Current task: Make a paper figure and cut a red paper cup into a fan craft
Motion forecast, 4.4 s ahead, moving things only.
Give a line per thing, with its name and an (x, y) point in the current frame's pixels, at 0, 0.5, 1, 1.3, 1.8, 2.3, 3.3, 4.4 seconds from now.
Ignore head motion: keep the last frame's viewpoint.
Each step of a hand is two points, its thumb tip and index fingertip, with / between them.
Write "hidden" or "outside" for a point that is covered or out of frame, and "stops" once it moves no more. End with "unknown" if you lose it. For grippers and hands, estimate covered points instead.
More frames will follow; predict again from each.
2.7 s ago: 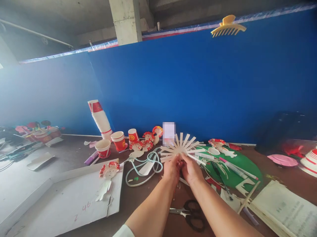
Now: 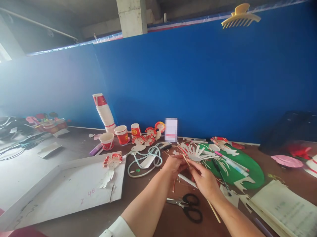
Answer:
thin wooden stick: (202, 189) (202, 189) (203, 192) (203, 193) (202, 193) (202, 193) (198, 194) (199, 198)
left hand: (189, 161)/(187, 156) (179, 160)/(181, 155) (182, 158)/(185, 158) (181, 158)/(183, 159) (182, 156)/(182, 158) (182, 157)/(183, 159) (183, 159)/(182, 162) (183, 161)/(184, 162)
right hand: (189, 167)/(186, 160) (190, 168)/(185, 161) (190, 169)/(185, 161) (189, 169)/(184, 161) (189, 169)/(184, 161) (189, 170)/(184, 161) (186, 172)/(181, 165) (197, 160)/(195, 157)

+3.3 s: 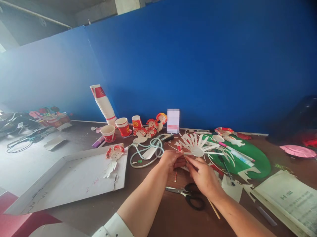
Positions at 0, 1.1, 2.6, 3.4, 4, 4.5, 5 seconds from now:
paper cup cut into a fan of strips: (197, 151) (203, 147) (205, 145) stops
thin wooden stick: (201, 184) (202, 188) (195, 189) (204, 190) (207, 190) (207, 184) (209, 184)
right hand: (189, 162)/(184, 156) (200, 151)/(198, 148) (200, 149)/(201, 146) stops

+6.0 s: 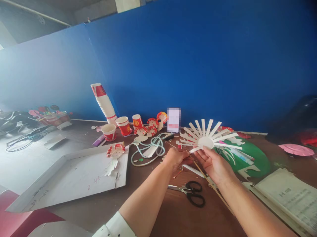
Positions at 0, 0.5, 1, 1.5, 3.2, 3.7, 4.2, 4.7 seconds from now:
paper cup cut into a fan of strips: (206, 143) (205, 143) (205, 143) (205, 143) (203, 143) (199, 145) stops
thin wooden stick: (212, 184) (210, 184) (207, 191) hidden (211, 189) stops
right hand: (202, 147)/(204, 144) (201, 147)/(202, 144) (201, 147)/(202, 143) (200, 148)/(202, 144) (200, 148)/(198, 147) (197, 150)/(195, 147) (191, 158)/(189, 147) (192, 158)/(193, 147)

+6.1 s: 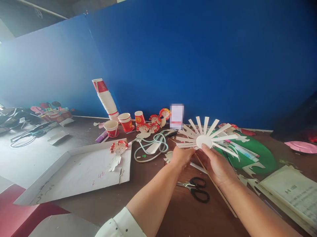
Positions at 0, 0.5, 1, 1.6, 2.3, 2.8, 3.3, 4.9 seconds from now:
right hand: (201, 143)/(198, 141) (203, 143)/(199, 143) (204, 144)/(199, 143) (204, 144)/(199, 143) (204, 145)/(198, 144) (204, 145)/(198, 143) (204, 145)/(199, 143) (198, 152)/(195, 145)

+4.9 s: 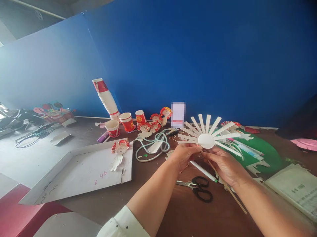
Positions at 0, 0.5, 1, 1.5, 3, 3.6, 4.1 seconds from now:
paper cup cut into a fan of strips: (206, 141) (204, 143) (200, 145) (202, 140) (202, 142) stops
thin wooden stick: (224, 184) (225, 186) (224, 187) (222, 184) (215, 171) (218, 181) (218, 180)
left hand: (206, 147)/(201, 148) (202, 148)/(198, 146) (201, 148)/(197, 146) (202, 144)/(199, 146) (192, 146)/(191, 149) (195, 154)/(198, 153) (193, 154)/(198, 152)
right hand: (201, 151)/(197, 144) (199, 152)/(195, 143) (199, 152)/(195, 142) (198, 152)/(194, 145) (199, 155)/(199, 155) (196, 156)/(196, 152) (198, 156)/(195, 150)

